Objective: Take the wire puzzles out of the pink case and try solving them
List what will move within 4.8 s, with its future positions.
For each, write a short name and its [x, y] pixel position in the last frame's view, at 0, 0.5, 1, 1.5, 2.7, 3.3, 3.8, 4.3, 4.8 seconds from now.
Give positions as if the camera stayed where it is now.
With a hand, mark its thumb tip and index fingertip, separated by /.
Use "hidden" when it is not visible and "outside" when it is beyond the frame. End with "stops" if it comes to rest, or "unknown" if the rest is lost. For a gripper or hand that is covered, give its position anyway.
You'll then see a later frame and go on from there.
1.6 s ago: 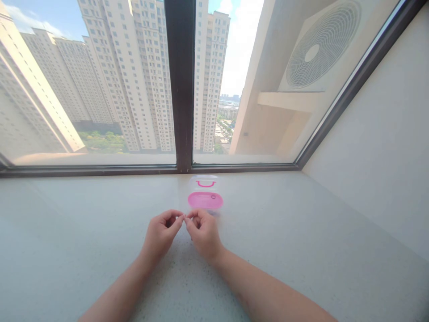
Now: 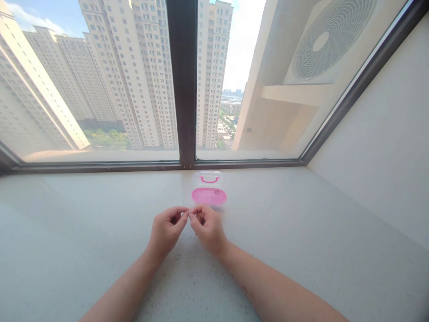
small thin metal wire puzzle: [190, 211] [190, 206] [187, 203] [187, 202] [179, 221] [186, 227] [186, 222] [190, 212] [189, 213]
left hand: [188, 213]/[190, 214] [188, 210]/[191, 208] [186, 206]/[188, 205] [186, 207]/[188, 205] [177, 212]/[181, 212] [173, 206]/[175, 209] [186, 209]/[186, 202] [188, 211]/[189, 213] [188, 212]/[189, 217]
right hand: [191, 215]/[192, 218] [231, 186]/[231, 190] [227, 201]/[226, 203] [227, 200]/[228, 203] [182, 234]/[180, 234] [188, 229]/[188, 230] [188, 223]/[190, 221] [190, 213]/[188, 214] [187, 214]/[185, 216]

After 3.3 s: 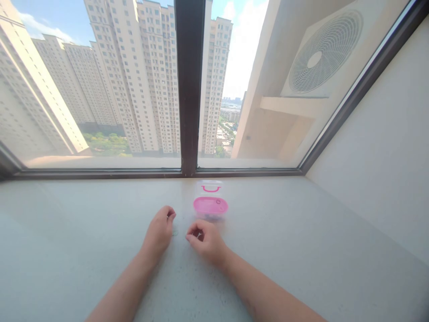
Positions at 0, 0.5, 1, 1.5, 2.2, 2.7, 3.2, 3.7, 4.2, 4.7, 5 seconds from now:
small thin metal wire puzzle: [186, 236] [187, 231] [190, 221] [189, 221] [190, 221] [192, 220] [192, 220] [190, 220] [190, 222] stops
left hand: [173, 214]/[175, 217] [187, 217]/[186, 210] [189, 220]/[190, 221] [188, 220]/[189, 225] [190, 221]/[191, 224] [192, 222]/[193, 224] [192, 221]/[193, 224] [189, 218]/[188, 222] stops
right hand: [188, 238]/[188, 239] [189, 232]/[190, 230] [191, 221]/[189, 223] [188, 222]/[186, 225] [187, 226]/[184, 230] [194, 220]/[192, 224] [194, 221]/[193, 226] [193, 222]/[192, 227] [193, 225]/[193, 231] stops

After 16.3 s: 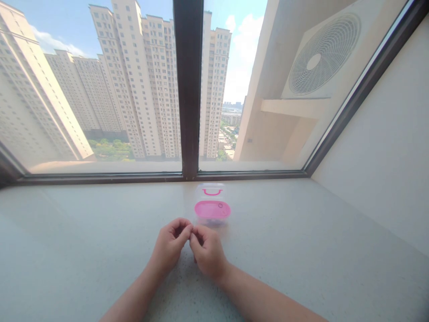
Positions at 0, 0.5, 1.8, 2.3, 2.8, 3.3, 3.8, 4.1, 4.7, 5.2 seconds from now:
right hand: [191, 233]/[188, 246] [199, 226]/[195, 232] [201, 224]/[196, 234] [200, 226]/[197, 236] [199, 225]/[196, 236] [196, 227]/[194, 237] [197, 226]/[195, 233] [196, 225]/[194, 234] [193, 229]/[191, 239] [194, 233]/[193, 243]

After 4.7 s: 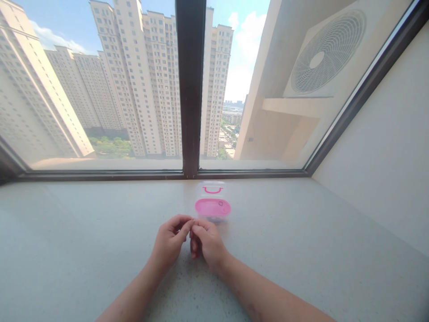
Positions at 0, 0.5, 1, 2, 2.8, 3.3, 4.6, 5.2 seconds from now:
left hand: [194, 223]/[196, 224] [195, 224]/[197, 227] [192, 222]/[193, 225] [190, 221]/[190, 224] [190, 219]/[190, 222] stops
right hand: [193, 227]/[191, 236] [194, 230]/[193, 240] [192, 230]/[190, 241] [192, 226]/[189, 236] [192, 225]/[190, 231] [195, 220]/[193, 226] [198, 219]/[193, 223] [200, 217]/[193, 224]

